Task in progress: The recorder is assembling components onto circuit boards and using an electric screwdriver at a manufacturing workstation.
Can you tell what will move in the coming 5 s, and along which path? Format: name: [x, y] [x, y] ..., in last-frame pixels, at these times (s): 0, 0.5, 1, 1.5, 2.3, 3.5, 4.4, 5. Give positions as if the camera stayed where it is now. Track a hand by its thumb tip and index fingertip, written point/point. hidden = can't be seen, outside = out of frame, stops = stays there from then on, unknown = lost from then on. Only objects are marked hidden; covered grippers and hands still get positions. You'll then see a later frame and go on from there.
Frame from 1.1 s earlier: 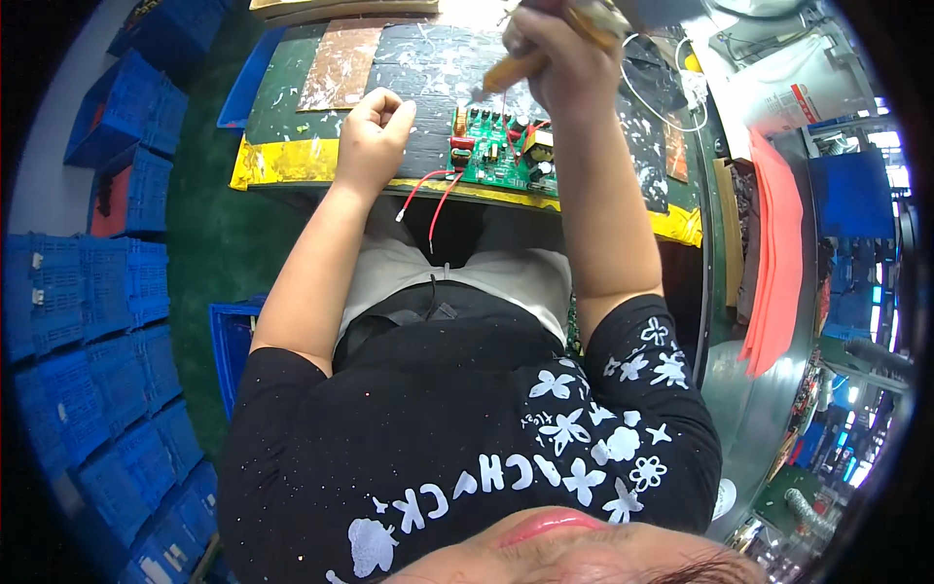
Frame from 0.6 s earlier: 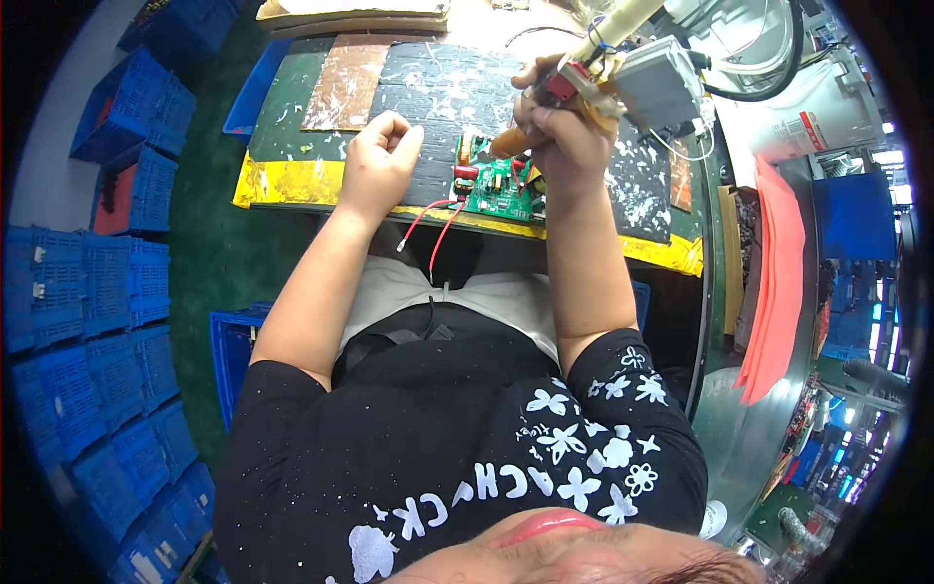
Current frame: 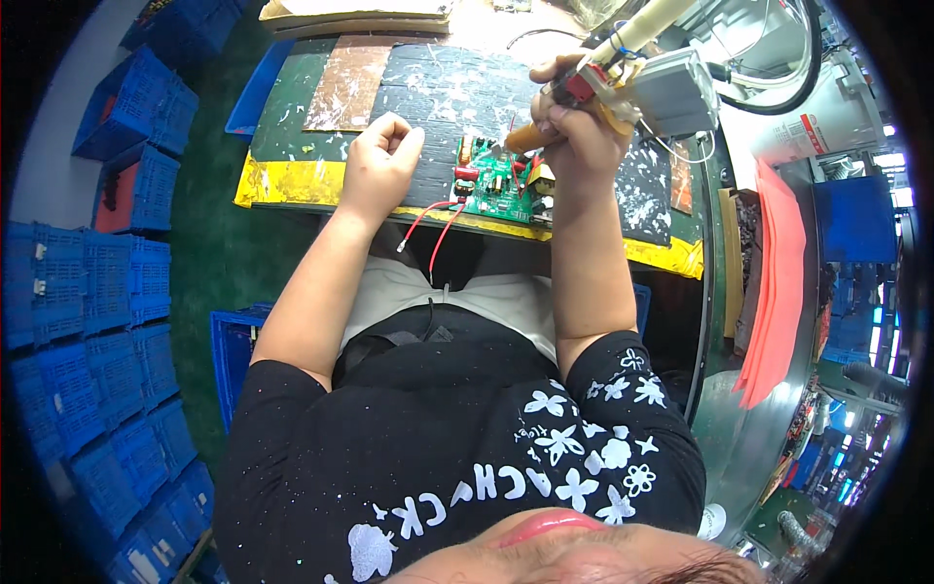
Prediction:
hanging glue dispenser tool with orange nozzle: [587, 88] [580, 78] [569, 74] [590, 85] [606, 103] [594, 95] [559, 60] [551, 55]
left hand: [418, 135]/[412, 148] [419, 136]/[412, 150] [414, 135]/[410, 148] [461, 176]/[459, 156] [490, 198]/[470, 156] [483, 198]/[472, 154] [430, 152]/[427, 146] [434, 155]/[430, 147]
right hand: [554, 113]/[552, 59] [550, 101]/[549, 51] [534, 93]/[538, 45] [559, 106]/[560, 55] [573, 124]/[576, 66] [564, 110]/[565, 62] [520, 91]/[516, 72] [517, 87]/[508, 62]

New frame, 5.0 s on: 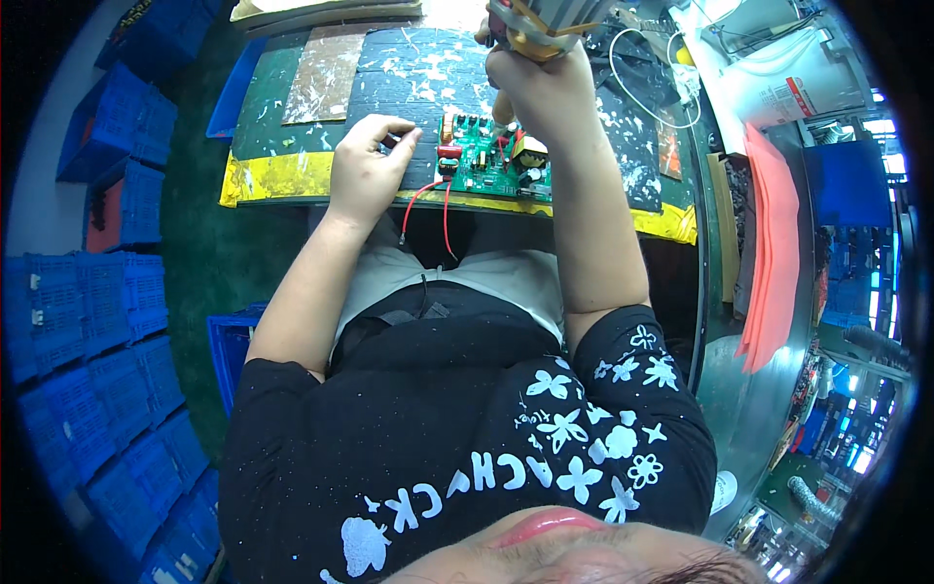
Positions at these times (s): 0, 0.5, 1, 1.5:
hanging glue dispenser tool with orange nozzle: [525, 26] [575, 32] [561, 46] [580, 35]
right hand: [493, 61]/[481, 36] [564, 74]/[565, 23] [533, 74]/[529, 25] [549, 63]/[543, 9]

